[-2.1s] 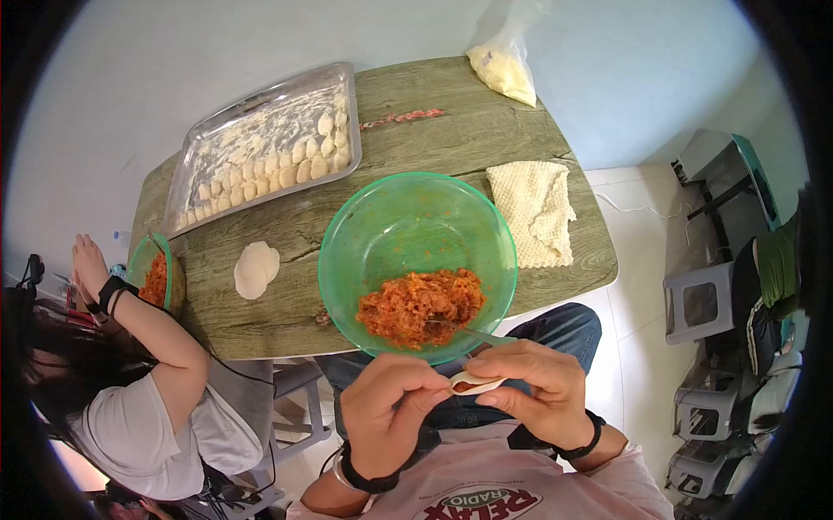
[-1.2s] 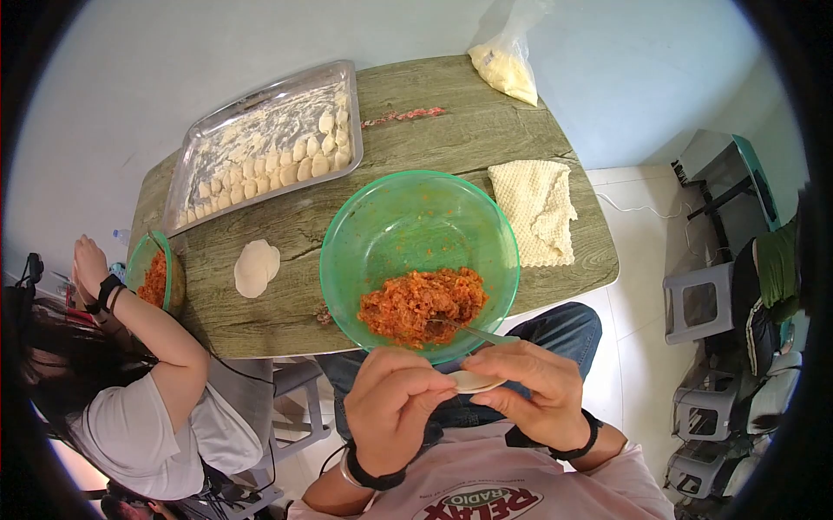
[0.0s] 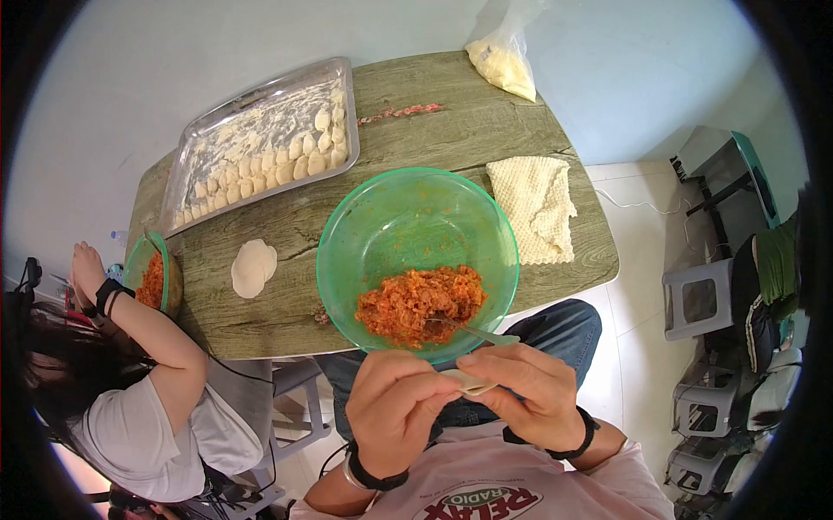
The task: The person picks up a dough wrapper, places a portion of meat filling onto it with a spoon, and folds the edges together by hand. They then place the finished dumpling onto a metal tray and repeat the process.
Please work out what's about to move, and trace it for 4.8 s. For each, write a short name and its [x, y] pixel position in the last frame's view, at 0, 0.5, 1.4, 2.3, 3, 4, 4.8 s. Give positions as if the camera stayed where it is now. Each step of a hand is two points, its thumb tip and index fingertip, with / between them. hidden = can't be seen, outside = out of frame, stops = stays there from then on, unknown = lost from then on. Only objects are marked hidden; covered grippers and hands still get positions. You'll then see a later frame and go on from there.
filled dumpling: [471, 382] [468, 382] [464, 380] hidden [469, 412] [450, 390] [434, 387]
left hand: [458, 391]/[450, 377] [465, 399]/[459, 381] [464, 396]/[457, 383] [467, 395]/[459, 381] [486, 462]/[476, 337] [420, 384]/[455, 337] [405, 360]/[459, 344]

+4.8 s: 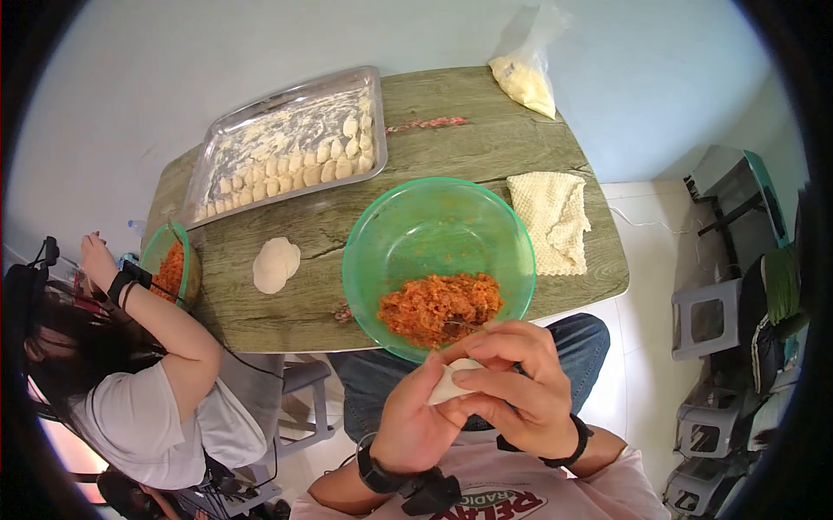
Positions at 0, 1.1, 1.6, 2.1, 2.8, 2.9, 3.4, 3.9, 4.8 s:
filled dumpling: [454, 381] [466, 385] [492, 397] [489, 386] [485, 397] [485, 398] [482, 403] [495, 386] [496, 359]
left hand: [428, 355]/[479, 343] [421, 353]/[491, 344] [441, 364]/[511, 361] [447, 360]/[507, 361] [464, 364]/[511, 362] [462, 364]/[509, 364] [481, 383]/[503, 375] [525, 396]/[515, 355] [474, 366]/[461, 357]
right hand: [471, 399]/[465, 373] [456, 406]/[468, 360] [514, 374]/[465, 349] [509, 357]/[462, 356] [486, 366]/[456, 367] [485, 367]/[457, 368] [481, 377]/[458, 367] [553, 333]/[481, 319] [576, 334]/[498, 309]

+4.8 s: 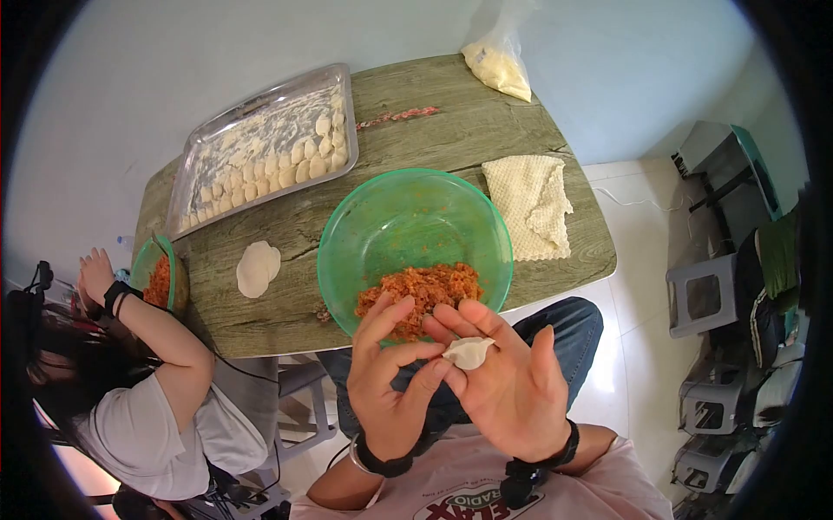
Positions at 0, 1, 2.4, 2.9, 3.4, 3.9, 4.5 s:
filled dumpling: [469, 352] [444, 381] [458, 384] [453, 397] [443, 378] [318, 224] [271, 111]
left hand: [448, 360]/[434, 351] [391, 365]/[441, 304] [428, 351]/[478, 338] [467, 376]/[478, 357] [412, 352]/[468, 348] [325, 225]/[334, 185] [287, 117]/[286, 107]
right hand: [551, 323]/[468, 301] [442, 410]/[435, 346] [451, 354]/[420, 355] [441, 366]/[420, 368] [455, 368]/[428, 347] [591, 258]/[584, 239] [558, 251]/[560, 238]

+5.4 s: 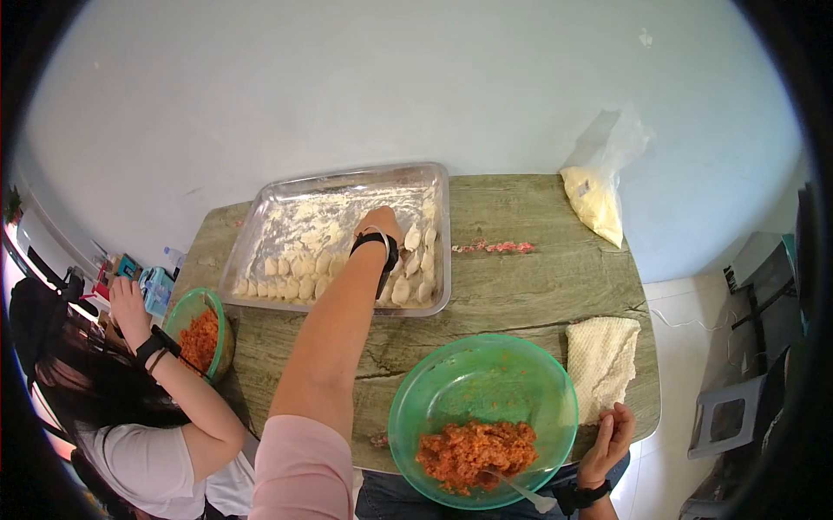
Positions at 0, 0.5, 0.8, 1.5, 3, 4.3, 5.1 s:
round dough wrapper: hidden hidden hidden [324, 366] [314, 361] [538, 486] [513, 491]
round dough wrapper: hidden hidden hidden hidden [308, 362] [555, 519] outside
left hand: [397, 239]/[381, 238] [389, 236]/[384, 233] [392, 226]/[384, 221] [316, 347]/[304, 332] [297, 350]/[300, 347] [533, 519]/[537, 508] outside/[517, 482]

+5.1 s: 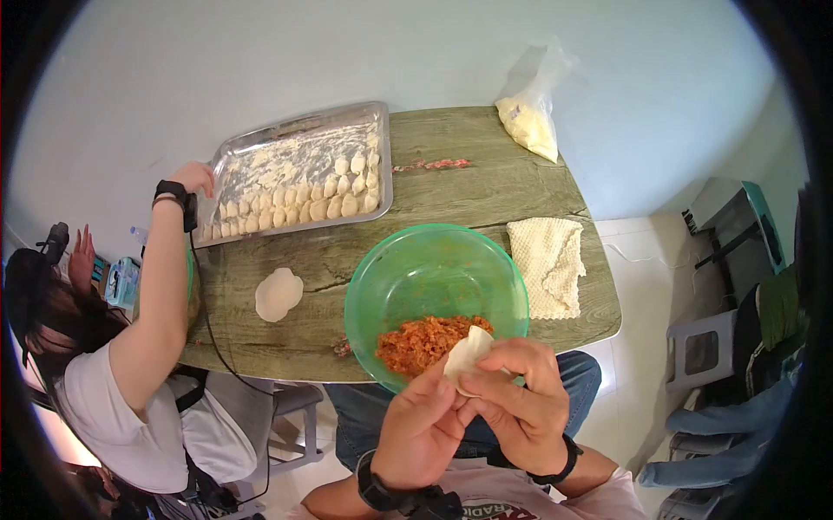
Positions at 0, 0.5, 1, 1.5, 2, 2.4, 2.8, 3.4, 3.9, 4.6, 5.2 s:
round dough wrapper: [469, 356] [473, 361] [491, 365] [490, 379] [479, 376] [465, 381] [464, 383] [528, 375] [451, 415] [384, 380] [386, 382]
round dough wrapper: [466, 359] [470, 358] [491, 364] [488, 381] [471, 381] [455, 388] [444, 382] [279, 290] stops
left hand: [444, 380]/[471, 344] [444, 394]/[454, 374] [493, 405]/[490, 379] [498, 410]/[486, 370] [468, 395]/[463, 364] [469, 399]/[464, 356] [434, 380]/[444, 355] [281, 296]/[275, 276] [412, 408]/[453, 364] [347, 373]/[373, 352] [357, 374]/[376, 356]
right hand: [476, 399]/[469, 378] [510, 402]/[484, 365] [522, 376]/[497, 357] [506, 383]/[501, 369] [484, 399]/[479, 378] [478, 392]/[480, 369] [484, 385]/[486, 362] [553, 366]/[543, 343] [474, 398]/[464, 375] [509, 406]/[502, 377] [498, 382]/[496, 361]

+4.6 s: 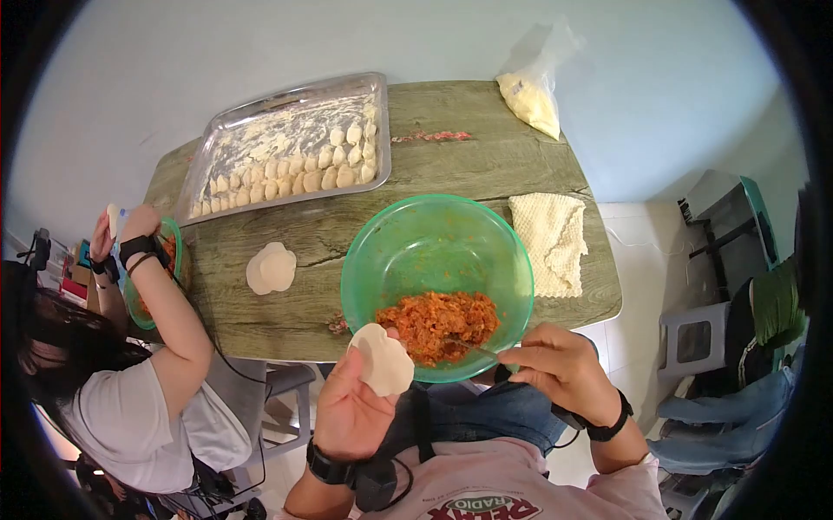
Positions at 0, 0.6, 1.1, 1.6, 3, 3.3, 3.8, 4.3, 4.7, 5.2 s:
round dough wrapper: [383, 360] [384, 361] [381, 357] [383, 356] [442, 350] [442, 351] [447, 359] stops
metal spoon: [476, 348] [476, 340] [469, 350] [488, 344] [487, 369] [501, 365] [505, 384] [495, 374] [493, 384] [502, 378]
left hand: [344, 353]/[372, 330] [354, 353]/[374, 333] [353, 350]/[371, 329] [356, 349]/[374, 328] [390, 332]/[442, 314] [392, 335]/[437, 315] [406, 345]/[444, 326] [417, 351]/[456, 334] [414, 348]/[453, 330] [412, 350]/[444, 326]
right hand: [515, 388]/[509, 356] [505, 362]/[503, 339] [503, 367]/[498, 352] [526, 318]/[513, 333] [523, 413]/[522, 394] [545, 412]/[548, 391] [559, 404]/[560, 393] [540, 404]/[539, 387] [537, 416]/[535, 398] [548, 408]/[547, 391]

